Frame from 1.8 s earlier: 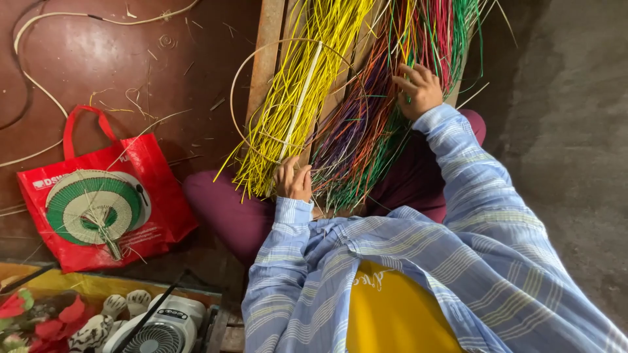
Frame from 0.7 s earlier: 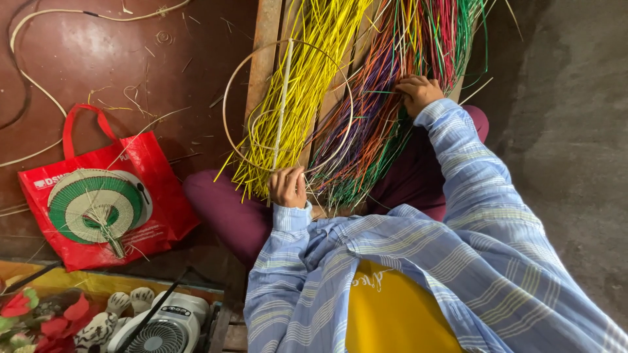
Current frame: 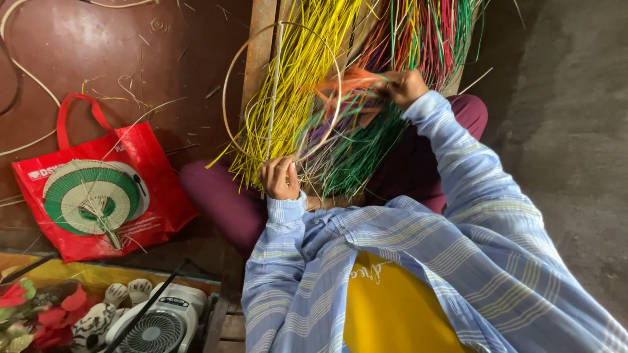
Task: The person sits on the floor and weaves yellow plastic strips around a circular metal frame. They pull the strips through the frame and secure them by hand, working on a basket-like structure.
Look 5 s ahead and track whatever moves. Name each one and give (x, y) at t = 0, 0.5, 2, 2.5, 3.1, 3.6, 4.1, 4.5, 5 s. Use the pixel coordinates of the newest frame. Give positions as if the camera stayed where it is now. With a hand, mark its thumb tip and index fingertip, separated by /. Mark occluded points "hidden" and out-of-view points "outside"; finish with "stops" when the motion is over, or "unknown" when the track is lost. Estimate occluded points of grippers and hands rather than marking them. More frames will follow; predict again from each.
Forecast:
round hoop frame with white central stick: (277, 92) (226, 97) (354, 145) stops
single long yellow strip: hidden hidden hidden hidden hidden (383, 123) (508, 72) (448, 103) (357, 125)
bunch of orange, red and green strips: (373, 83) (385, 81) (418, 82) stops
left hand: (291, 162)/(293, 156) (227, 160)/(224, 153) unknown
right hand: (382, 84)/(379, 84) (386, 71)/(379, 89) outside outside outside (395, 166)/(388, 163) (497, 111)/(495, 97) (352, 170)/(345, 171) (530, 39)/(526, 37)

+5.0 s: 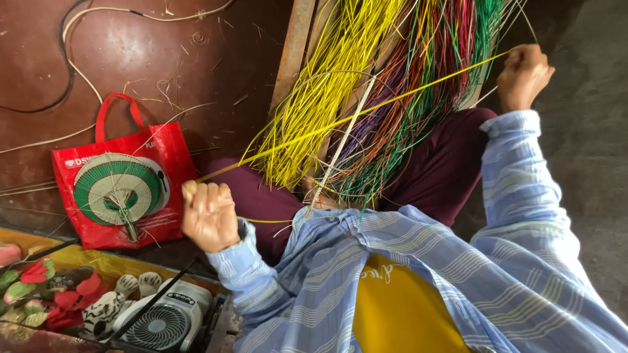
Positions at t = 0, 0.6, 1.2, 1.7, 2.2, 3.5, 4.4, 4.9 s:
round hoop frame with white central stick: (350, 127) (350, 127) (344, 127) (202, 94) (302, 107) (298, 134) (162, 152) (168, 154)
single long yellow strip: (353, 117) (359, 142) (488, 143) (441, 64) (352, 65) (385, 144) (286, 101) (292, 105)
left hand: (197, 200)/(194, 198) (323, 156)/(323, 161) (327, 161)/(329, 163) (251, 156)/(257, 148) (324, 162)/(331, 162) (314, 154)/(319, 146) (175, 161)/(177, 148) (176, 161)/(178, 147)
right hand: (516, 56)/(512, 54) (406, 139)/(388, 138) (569, 116)/(567, 123) (444, 71)/(439, 80) (304, 130)/(309, 138) (309, 158)/(303, 159) (387, 41)/(384, 49) (400, 48)/(397, 56)

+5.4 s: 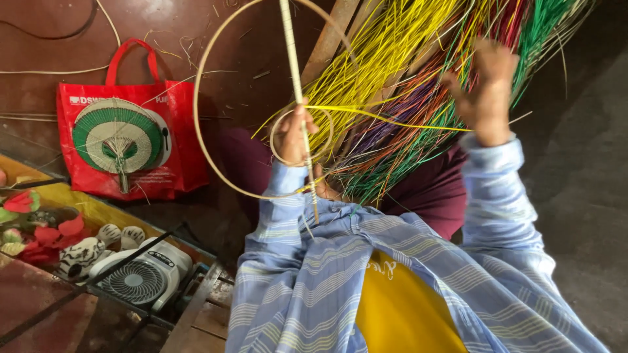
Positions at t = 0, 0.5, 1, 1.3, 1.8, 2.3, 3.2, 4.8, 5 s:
round hoop frame with white central stick: (295, 83) (328, 101) (333, 97) (344, 98) (332, 95) (358, 76) (335, 68) (334, 99) (329, 96)
single long yellow strip: (378, 117) (373, 110) (374, 123) (376, 109) (400, 93) (422, 58) (408, 35) (343, 20) (332, 13)
left hand: (298, 109)/(305, 102) (338, 125)/(332, 95) (344, 114)/(326, 104) (348, 124)/(331, 117) (337, 127)/(321, 120) (315, 74)/(324, 70) unknown
right hand: (436, 78)/(468, 50) (346, 123)/(345, 106) (352, 123)/(352, 124) (375, 108)/(371, 112) (406, 91)/(417, 68) (439, 38)/(444, 51) (424, 30)/(422, 40) (353, 2)/(341, 11) (333, 46)/(321, 41)

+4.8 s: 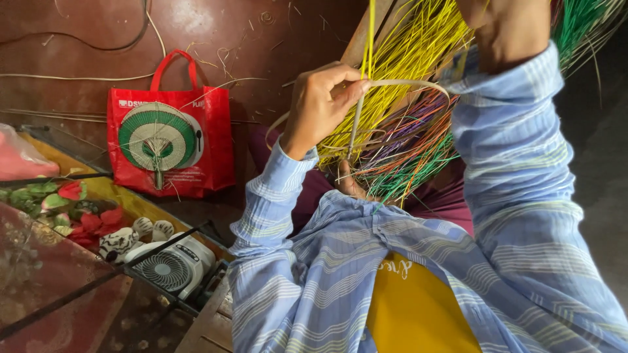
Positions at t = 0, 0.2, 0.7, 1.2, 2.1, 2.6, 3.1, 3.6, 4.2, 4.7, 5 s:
round hoop frame with white central stick: (359, 110) (355, 107) (358, 114) (333, 112) (339, 117) (344, 113) (342, 117) (338, 121) (338, 125) (348, 120) (345, 111)
single long yellow strip: (371, 39) (361, 33) (368, 50) (318, 40) (344, 39) (321, 77) (325, 70) (319, 63) (311, 55) (311, 107) (347, 98)
left hand: (368, 84)/(366, 86) (363, 82)/(363, 83) (358, 91)/(359, 85) (329, 91)/(332, 88) (341, 103)/(347, 89) (338, 124)/(337, 116) (341, 106)/(340, 103) unknown
right hand: (381, 23)/(369, 31) (360, 62)/(350, 57) (345, 68)/(362, 78) (378, 37)/(406, 57) (364, 79)/(374, 72) (345, 87)/(353, 81) (345, 91)/(352, 89) (336, 101)/(349, 103) (343, 101)/(355, 104) (352, 94)/(357, 93) (361, 114)/(362, 101)

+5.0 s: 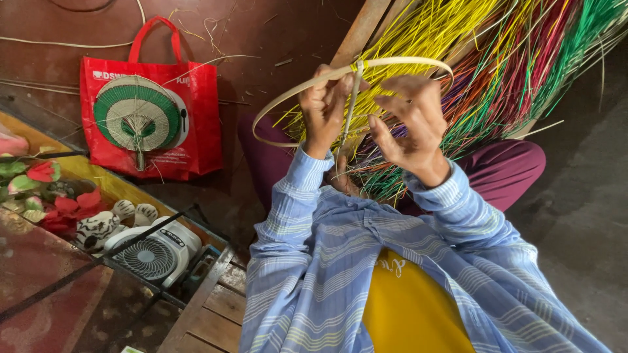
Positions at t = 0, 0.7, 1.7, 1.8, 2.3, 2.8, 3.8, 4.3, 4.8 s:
round hoop frame with white central stick: (352, 103) (355, 102) (326, 89) (322, 89) (330, 84) (380, 113) (335, 141) (287, 119) (293, 128)
single long yellow strip: (355, 88) (354, 110) (327, 77) (324, 77) (331, 95) (367, 128) (336, 131) (333, 123) (298, 133)
left hand: (347, 81)/(352, 80) (349, 133)/(348, 132) (333, 122)/(335, 113) (333, 122)/(335, 114) (335, 122)/(338, 115) (360, 141)/(364, 142) (348, 148)/(341, 136) (306, 122)/(307, 111) (320, 124)/(320, 118)
right hand: (372, 110)/(374, 95) (357, 87)/(362, 84) (338, 129)/(340, 133) (336, 131)/(337, 134) (353, 187)/(347, 186) (359, 150)/(363, 133) (334, 152)/(334, 151) (398, 135)/(398, 111) (364, 123)/(364, 124)

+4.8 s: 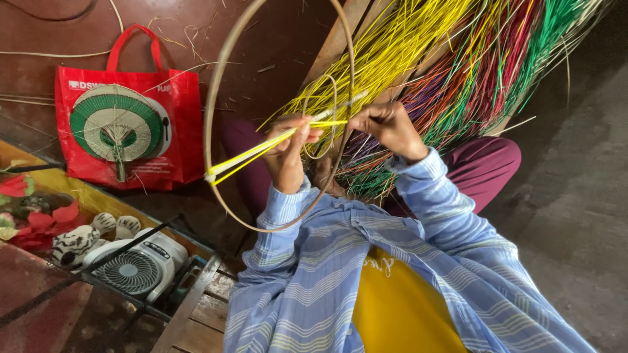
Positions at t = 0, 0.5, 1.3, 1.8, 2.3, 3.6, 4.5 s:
round hoop frame with white central stick: (280, 132) (283, 135) (351, 163) (351, 160) (347, 157) (358, 149) (346, 111)
single long yellow strip: (285, 137) (286, 145) (352, 163) (351, 157) (346, 162) (359, 129) (350, 131)
left hand: (306, 128)/(306, 122) (302, 139)/(296, 130) (346, 153)/(350, 144) (354, 167)/(354, 168) (346, 162)/(344, 165) (355, 104)/(359, 103) (360, 164)/(359, 166)
right hand: (350, 126)/(349, 127) (350, 98)/(351, 99) (358, 114)/(361, 122) (343, 123)/(351, 125) (353, 164)/(353, 162) (365, 104)/(366, 104) (364, 155)/(364, 158)

